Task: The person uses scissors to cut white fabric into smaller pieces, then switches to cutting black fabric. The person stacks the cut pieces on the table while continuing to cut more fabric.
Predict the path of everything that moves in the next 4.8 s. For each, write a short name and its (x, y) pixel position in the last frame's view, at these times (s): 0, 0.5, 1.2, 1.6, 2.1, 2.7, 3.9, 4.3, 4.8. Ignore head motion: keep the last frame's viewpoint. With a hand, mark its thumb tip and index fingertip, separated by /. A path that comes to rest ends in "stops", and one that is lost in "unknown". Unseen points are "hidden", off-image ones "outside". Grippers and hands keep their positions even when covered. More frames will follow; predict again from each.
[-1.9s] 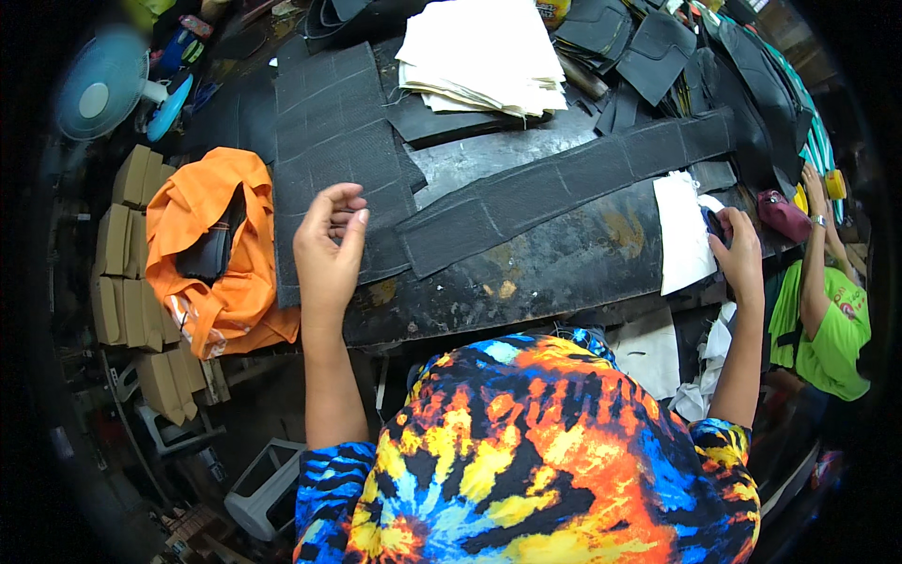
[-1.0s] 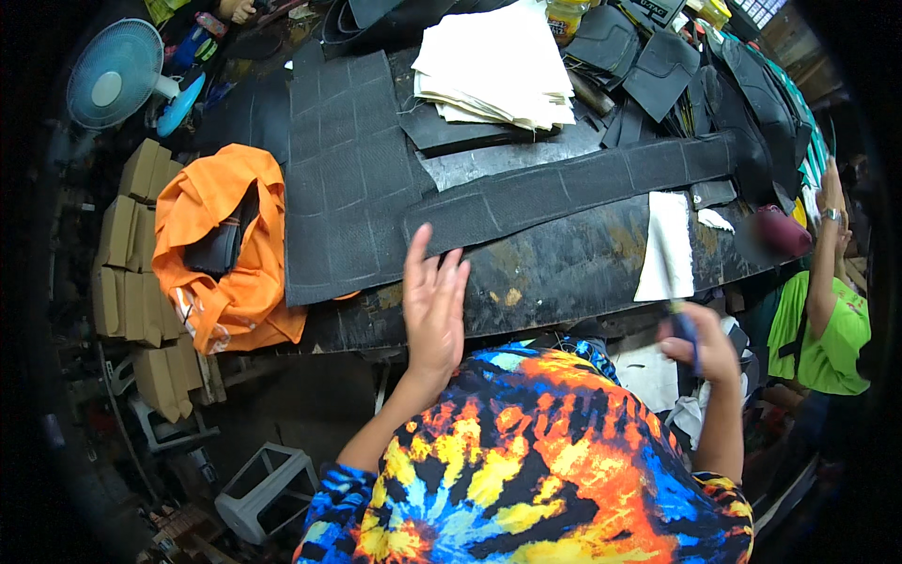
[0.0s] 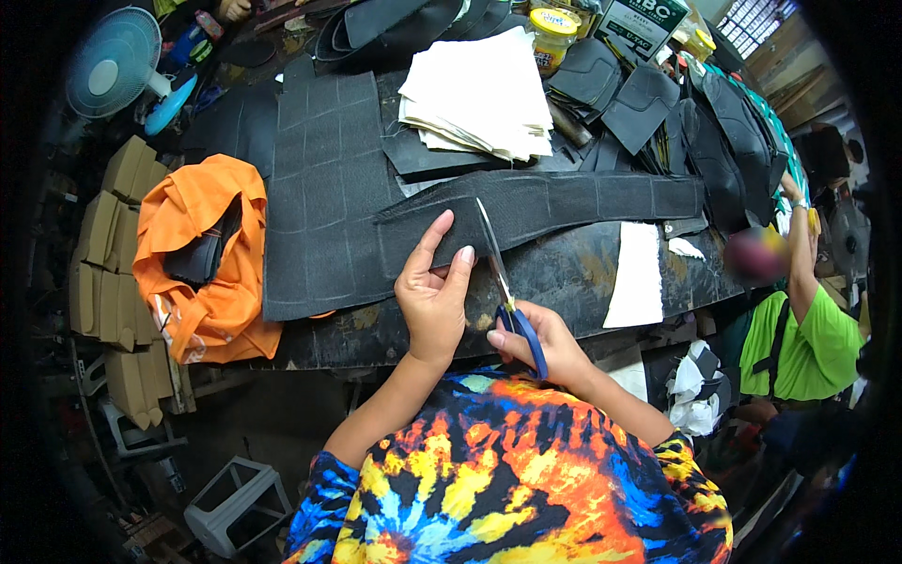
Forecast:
blue-handled scissors: (509, 302) (524, 294) (542, 336) (552, 337) (562, 330) (566, 331) (561, 343) (561, 307) (572, 329)
black fabric strip: (547, 202) (580, 199) (580, 199) (580, 199) (580, 199) (580, 199) (580, 199) (580, 199) (569, 218)
small black fabric rectangle: hidden (417, 228) (471, 257) (491, 255) (514, 263) (532, 274) (491, 309) (427, 262) (411, 242)
left hand: (471, 253)/(447, 216) (442, 242)/(428, 226) (501, 278)/(480, 241) (516, 279)/(499, 240) (528, 286)/(517, 244) (545, 300)/(541, 257) (499, 327)/(518, 301) (437, 249)/(446, 227) (462, 209)/(432, 155)
right hand: (487, 331)/(503, 335) (506, 336)/(518, 333) (527, 367)/(543, 368) (539, 377)/(551, 365) (558, 376)/(555, 362) (542, 363)/(557, 363) (551, 377)/(570, 375) (557, 330)/(555, 357) (555, 364)/(571, 366)

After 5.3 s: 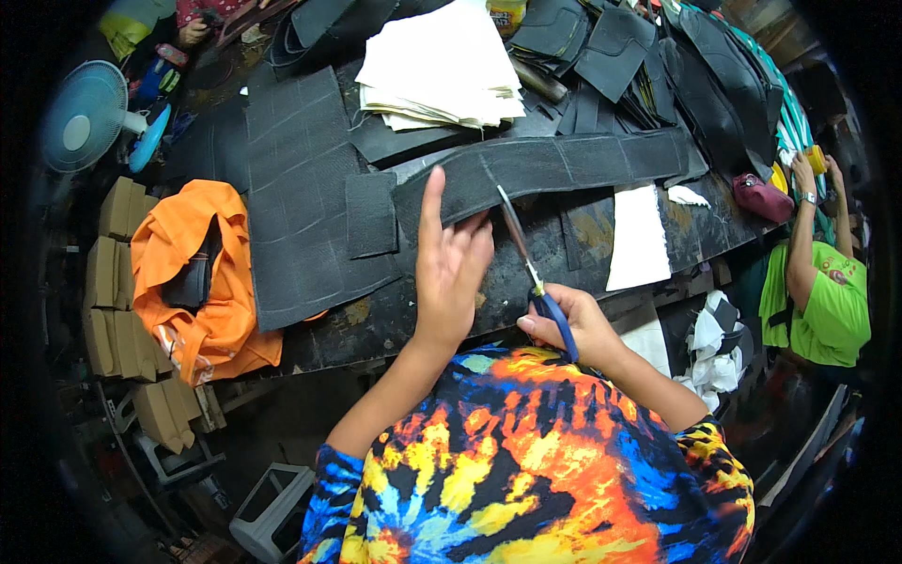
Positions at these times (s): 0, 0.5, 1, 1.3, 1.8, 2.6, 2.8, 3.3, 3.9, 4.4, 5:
blue-handled scissors: (538, 288) (513, 268) (516, 252) (545, 273) (537, 294) (562, 292) (577, 297) (576, 297) (549, 302) (542, 289) (556, 297)
black fabric strip: (543, 164) (545, 182) (552, 185) (581, 179) (581, 179) (581, 179) (581, 179) (549, 186) (539, 221) (535, 229) (592, 192)
small black fabric rectangle: hidden hidden hidden (439, 205) (449, 213) (516, 259) (447, 224) (361, 210) stops
left hand: (482, 239)/(437, 181) (478, 219)/(450, 177) (488, 231)/(462, 186) (457, 224)/(438, 178) (481, 220)/(457, 183) (536, 272)/(528, 221) (452, 227)/(443, 192) (444, 203)/(447, 188) (482, 267)/(494, 242) (481, 277)/(495, 243) (510, 216)/(483, 165)
right hand: (520, 323)/(539, 325) (492, 301)/(500, 303) (489, 289)/(502, 291) (530, 316)/(534, 313) (522, 341)/(539, 325) (538, 326)/(558, 329) (563, 328)/(572, 339) (562, 329)/(575, 333) (541, 342)/(554, 338) (533, 327)/(545, 326) (540, 338)/(549, 324)

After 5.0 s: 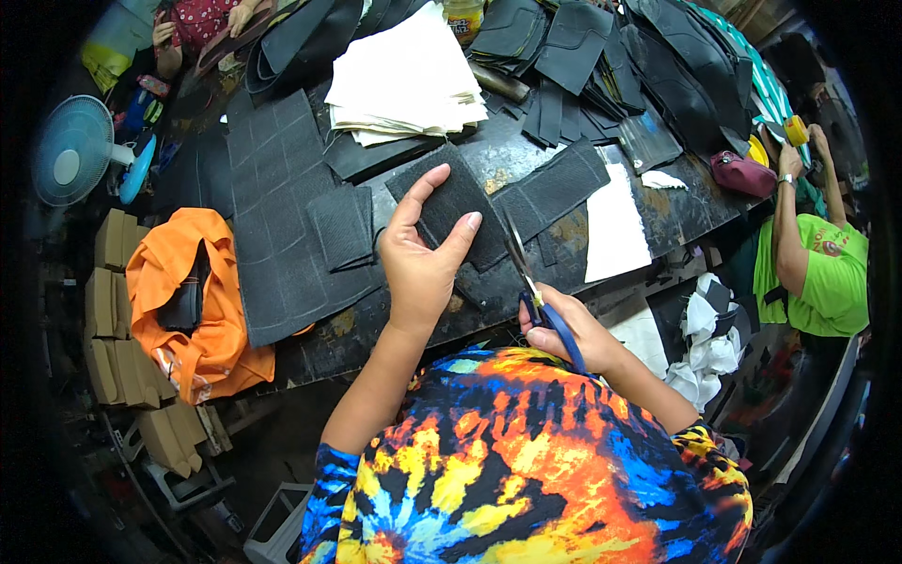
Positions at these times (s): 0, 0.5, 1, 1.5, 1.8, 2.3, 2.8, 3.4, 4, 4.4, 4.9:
blue-handled scissors: (534, 293) (543, 288) (569, 296) (574, 293) (557, 310) (548, 298) (541, 276) (532, 218) (513, 271) (520, 268) (500, 292)
black fabric strip: (552, 189) (552, 189) (552, 189) (552, 189) (506, 221) (496, 231) (511, 188) stops
small black fabric rectangle: (451, 207) (479, 227) (522, 250) (339, 218) (326, 224) stops
small black fabric rectangle: hidden hidden hidden hidden hidden hidden (449, 274) (451, 180) (415, 179) (441, 198) (426, 255)
left hand: (478, 217)/(448, 171) (506, 246)/(485, 196) (531, 264)/(526, 219) (357, 211)/(349, 189) (475, 246)/(483, 218) (470, 265)/(482, 233) (467, 269)/(473, 229) (475, 216)/(446, 168) (450, 205)/(413, 151) (480, 233)/(447, 172) (443, 279)/(413, 230)
right hand: (521, 335)/(531, 322) (523, 327)/(542, 326) (544, 323)/(559, 326) (570, 314)/(570, 337) (550, 341)/(563, 341) (538, 334)/(550, 334) (528, 314)/(540, 312) (500, 253)/(505, 246) (495, 310)/(516, 306) (498, 306)/(515, 299) (489, 330)/(508, 326)

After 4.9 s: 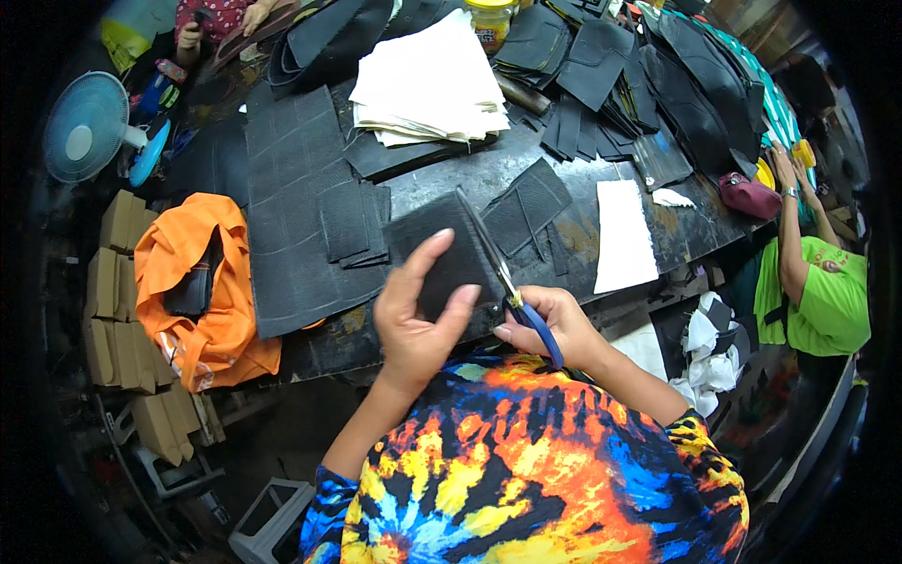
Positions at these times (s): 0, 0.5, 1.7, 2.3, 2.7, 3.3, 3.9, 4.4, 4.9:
blue-handled scissors: (513, 298) (592, 266) (538, 283) (548, 278) (539, 299) (534, 291) (535, 279) (627, 197) (634, 196)
black fabric strip: (526, 206) (526, 206) (487, 191) (482, 195) (452, 198) (467, 213) (473, 236) (351, 229) (385, 230)
small black fabric rectangle: (445, 257) (330, 220) (330, 220) (330, 220) (330, 220) (330, 220) (330, 220) hidden hidden
left hand: (460, 282)/(434, 231) (403, 221)/(393, 185) (508, 230)/(484, 184) (510, 234)/(492, 192) (482, 222)/(461, 174) (498, 242)/(476, 183) (491, 260)/(477, 202) (349, 212)/(304, 185) (394, 228)/(360, 197)
right hand: (500, 334)/(519, 332) (598, 275)/(585, 303) (510, 315)/(523, 315) (519, 308)/(533, 313) (526, 346)/(534, 327) (514, 328)/(534, 326) (515, 313)/(534, 313) (637, 223)/(651, 210) (452, 249)/(449, 188)

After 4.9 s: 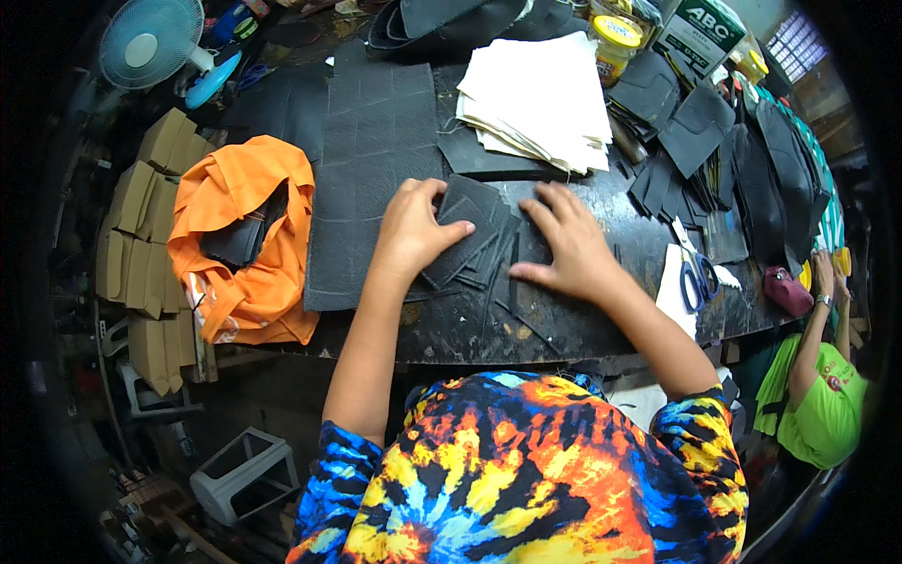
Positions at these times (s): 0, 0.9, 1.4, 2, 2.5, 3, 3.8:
black fabric strip: (461, 230) (506, 291) (580, 217) (587, 215) stops
wide grid-marked black fabric sheet: (355, 226) (395, 227) (396, 224) (260, 102) (198, 75) (306, 101) (466, 181)
narrow grid-marked black fabric sheet: (381, 104) (381, 104) (381, 104) (394, 153) (466, 182) (515, 177) (394, 249)
left hand: (469, 230)/(441, 188) (365, 209)/(322, 171) (418, 273)/(382, 205) (180, 136)/(176, 116) (161, 176)/(153, 108) (273, 185)/(265, 150) (450, 290)/(498, 244)
right hand: (521, 268)/(535, 208) (525, 268)/(522, 220) (601, 205)/(611, 165) (445, 223)/(417, 188) (601, 172)/(572, 158) (660, 204)/(641, 188) (511, 328)/(518, 285)

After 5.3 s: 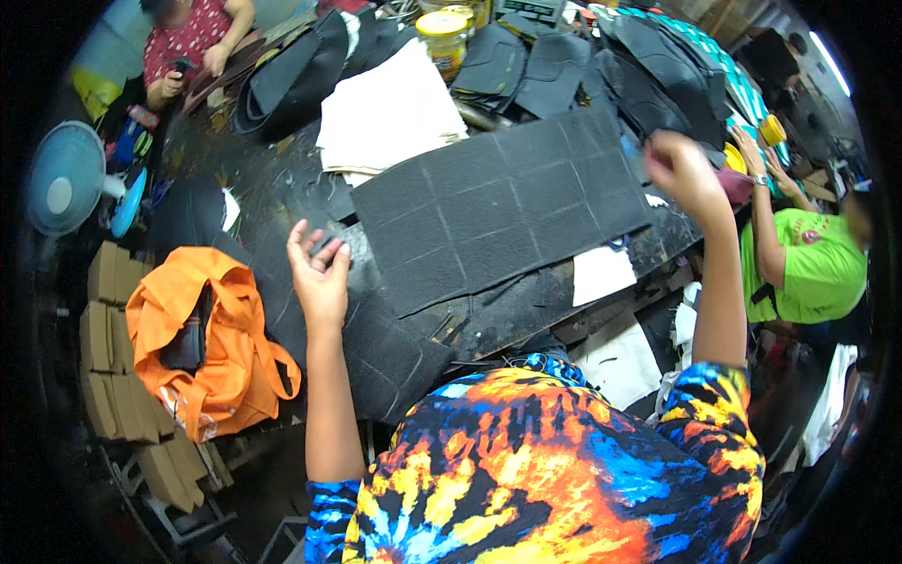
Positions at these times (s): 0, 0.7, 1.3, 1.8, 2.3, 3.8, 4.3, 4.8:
blue-handled scissors: (603, 205) (603, 205) (603, 205) (607, 220) (655, 236) (493, 307) (489, 287) (473, 274)
wide grid-marked black fabric sheet: (505, 209) (501, 207) (518, 149) (501, 161) (503, 161) (493, 188) stops
left hand: (347, 245)/(304, 220) (401, 267)/(389, 230) (403, 211)/(386, 177) (393, 221)/(385, 194) (414, 220)/(401, 195) (424, 247)/(404, 206) (423, 252)/(405, 210) (426, 261)/(405, 213)
right hand: (649, 172)/(651, 153) (629, 200)/(649, 199) (662, 184)/(651, 169) (620, 236)/(622, 207) (661, 265)/(672, 252) (481, 341)/(494, 351) (502, 315)/(496, 335) (458, 298)/(467, 312)

